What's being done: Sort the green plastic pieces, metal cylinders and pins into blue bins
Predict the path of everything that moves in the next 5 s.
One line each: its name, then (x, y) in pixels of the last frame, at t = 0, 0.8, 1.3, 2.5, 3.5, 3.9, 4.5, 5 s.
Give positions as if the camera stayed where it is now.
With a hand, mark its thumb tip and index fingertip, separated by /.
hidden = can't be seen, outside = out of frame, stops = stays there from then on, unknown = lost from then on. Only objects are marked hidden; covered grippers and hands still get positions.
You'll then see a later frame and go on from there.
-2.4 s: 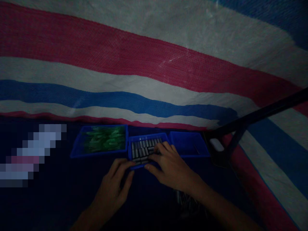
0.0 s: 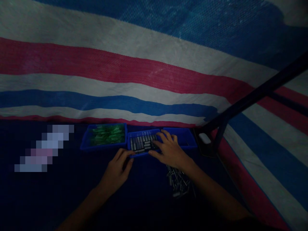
short metal cylinder: hidden hidden (167, 172) (156, 147) (153, 146) (156, 148) stops
short metal cylinder: hidden hidden hidden hidden hidden (157, 159) (158, 163) (156, 165)
left hand: (132, 159)/(135, 155) (143, 178)/(150, 174) (161, 176)/(166, 173) (156, 171)/(159, 173) (157, 172)/(160, 173) (155, 164)/(160, 165) (155, 165)/(158, 161) (157, 165)/(157, 167)
right hand: (150, 152)/(153, 143) (173, 174)/(169, 169) (171, 174)/(168, 176) (156, 144)/(157, 143) (152, 147)/(151, 146) (163, 161)/(159, 158) (164, 163)/(159, 162) (170, 163)/(168, 167)

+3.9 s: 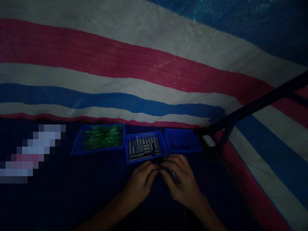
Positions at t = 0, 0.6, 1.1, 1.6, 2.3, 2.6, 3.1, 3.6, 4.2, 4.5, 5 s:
short metal cylinder: (158, 166) (159, 170) (157, 172) (159, 173) (161, 174) (166, 160) (156, 147) (154, 147) (152, 148) (154, 148) (152, 150)
thin metal pin: hidden (161, 170) (165, 173) (191, 144) (191, 149) hidden hidden hidden hidden hidden hidden
left hand: (156, 170)/(161, 172) (156, 171)/(159, 167) (158, 172)/(159, 174) (156, 173)/(159, 171) (158, 174)/(160, 174) (159, 181)/(163, 174) (157, 184)/(161, 183) stops
right hand: (165, 169)/(161, 166) (167, 171)/(161, 169) (174, 171)/(170, 175) (183, 161)/(182, 157) (164, 178)/(162, 175) (169, 163)/(165, 160) (157, 150)/(154, 148) (153, 150)/(155, 147) (154, 152)/(152, 152) (155, 151)/(154, 152) (153, 154)/(152, 154)

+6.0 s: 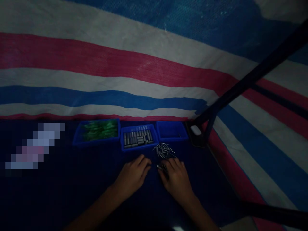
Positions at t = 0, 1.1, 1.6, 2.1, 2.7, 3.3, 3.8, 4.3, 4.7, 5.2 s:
short metal cylinder: (159, 167) (146, 135) (145, 136) (147, 136) (149, 135) hidden hidden hidden hidden hidden
short metal cylinder: hidden hidden hidden hidden hidden (155, 169) (154, 148) (146, 140) hidden hidden
right hand: (162, 169)/(161, 165) (147, 133)/(146, 134) (147, 135)/(147, 138) (151, 139)/(149, 140) (154, 138)/(148, 137) (158, 169)/(158, 166) (158, 152)/(151, 149) (153, 144)/(145, 144) (171, 149)/(166, 148) (166, 159)/(165, 157)

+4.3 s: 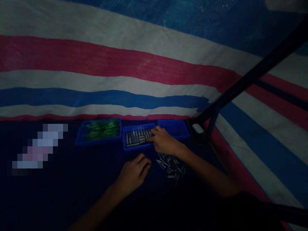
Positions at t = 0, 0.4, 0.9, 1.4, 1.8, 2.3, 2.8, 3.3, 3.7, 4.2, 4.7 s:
short metal cylinder: hidden hidden hidden hidden hidden (160, 153) (153, 160) hidden hidden hidden hidden
short metal cylinder: hidden hidden hidden hidden hidden hidden hidden hidden hidden (172, 175) (164, 172)
left hand: (149, 165)/(152, 166) (151, 165)/(154, 160) (151, 165)/(153, 166) (153, 164)/(154, 162) (151, 164)/(154, 164) (150, 163)/(152, 155) (149, 160)/(150, 161) (148, 168)/(153, 168) (149, 166)/(152, 164) (151, 167)/(154, 161) (158, 177)/(163, 170)
right hand: (155, 143)/(147, 143) (173, 147)/(168, 147) (168, 157)/(168, 156) (159, 150)/(161, 146) (163, 152)/(159, 148) (164, 155)/(158, 156) (154, 162)/(151, 160) (160, 145)/(164, 132) (170, 165)/(169, 160) (177, 177)/(174, 173) (168, 174)/(164, 176)

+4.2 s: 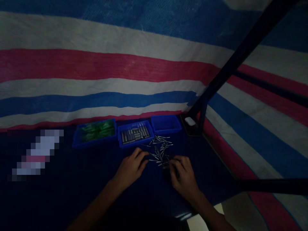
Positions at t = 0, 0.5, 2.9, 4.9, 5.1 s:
short metal cylinder: (166, 166) (158, 163) hidden hidden hidden
left hand: (146, 161)/(149, 156) (152, 169)/(156, 162) unknown
right hand: (171, 167)/(168, 164) (162, 165)/(158, 167) (176, 143)/(173, 144) (162, 147)/(161, 146) (163, 145)/(162, 146)

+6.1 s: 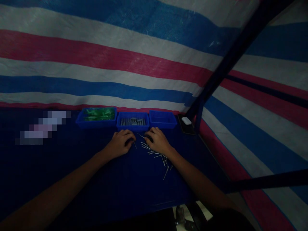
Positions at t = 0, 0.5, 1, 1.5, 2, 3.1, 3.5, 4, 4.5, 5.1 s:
thin metal pin: hidden hidden hidden hidden (136, 143) (153, 130) hidden hidden hidden hidden
thin metal pin: hidden hidden hidden hidden hidden hidden (137, 143) (137, 139) (166, 123) hidden
thin metal pin: hidden hidden hidden hidden hidden hidden hidden hidden (138, 148) (136, 142)
left hand: (131, 142)/(134, 141) (133, 138)/(133, 139) (131, 137)/(129, 143) (137, 152)/(138, 150) (135, 143)/(134, 144) (137, 154)/(138, 154) (135, 145)/(135, 146) (133, 140)/(134, 141) (136, 152)/(137, 149) (133, 140)/(132, 146)
right hand: (145, 138)/(144, 136) (140, 145)/(139, 142) (136, 143)/(136, 140) (160, 122)/(163, 116) (137, 147)/(138, 141) (153, 131)/(152, 128) (136, 147)/(136, 140) (141, 141)/(141, 141) (165, 125)/(166, 119) (140, 143)/(139, 140)

